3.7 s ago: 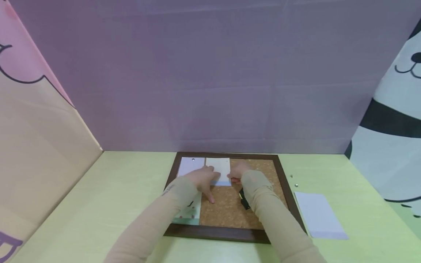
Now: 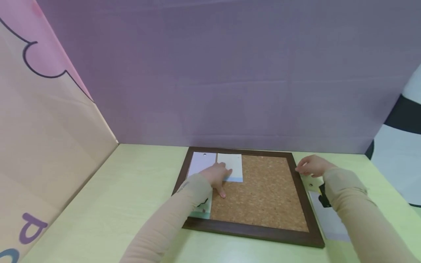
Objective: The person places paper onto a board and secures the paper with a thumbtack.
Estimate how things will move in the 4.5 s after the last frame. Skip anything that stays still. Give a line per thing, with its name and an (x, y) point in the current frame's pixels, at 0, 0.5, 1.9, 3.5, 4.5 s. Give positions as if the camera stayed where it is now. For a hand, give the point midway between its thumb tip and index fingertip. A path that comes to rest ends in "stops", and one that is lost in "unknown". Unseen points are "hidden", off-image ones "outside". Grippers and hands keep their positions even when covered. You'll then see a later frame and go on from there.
right hand: (298, 171) (301, 170) (307, 176) stops

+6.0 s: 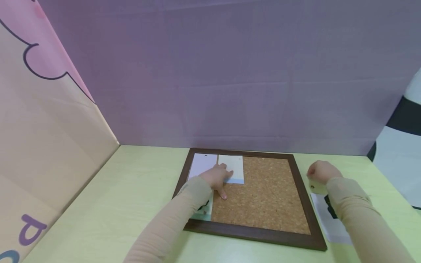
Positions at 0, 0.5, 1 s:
small metal thumbtack: (309, 175) (301, 170) (294, 158)
right hand: (310, 176) (303, 170) (295, 159)

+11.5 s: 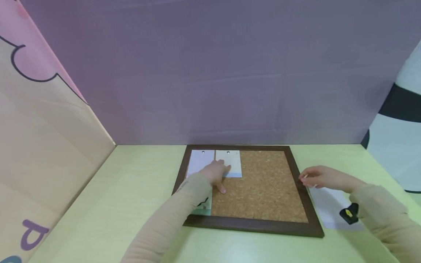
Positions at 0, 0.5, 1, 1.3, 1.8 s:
right hand: (300, 181) (310, 184) (320, 191) (324, 193) (326, 194)

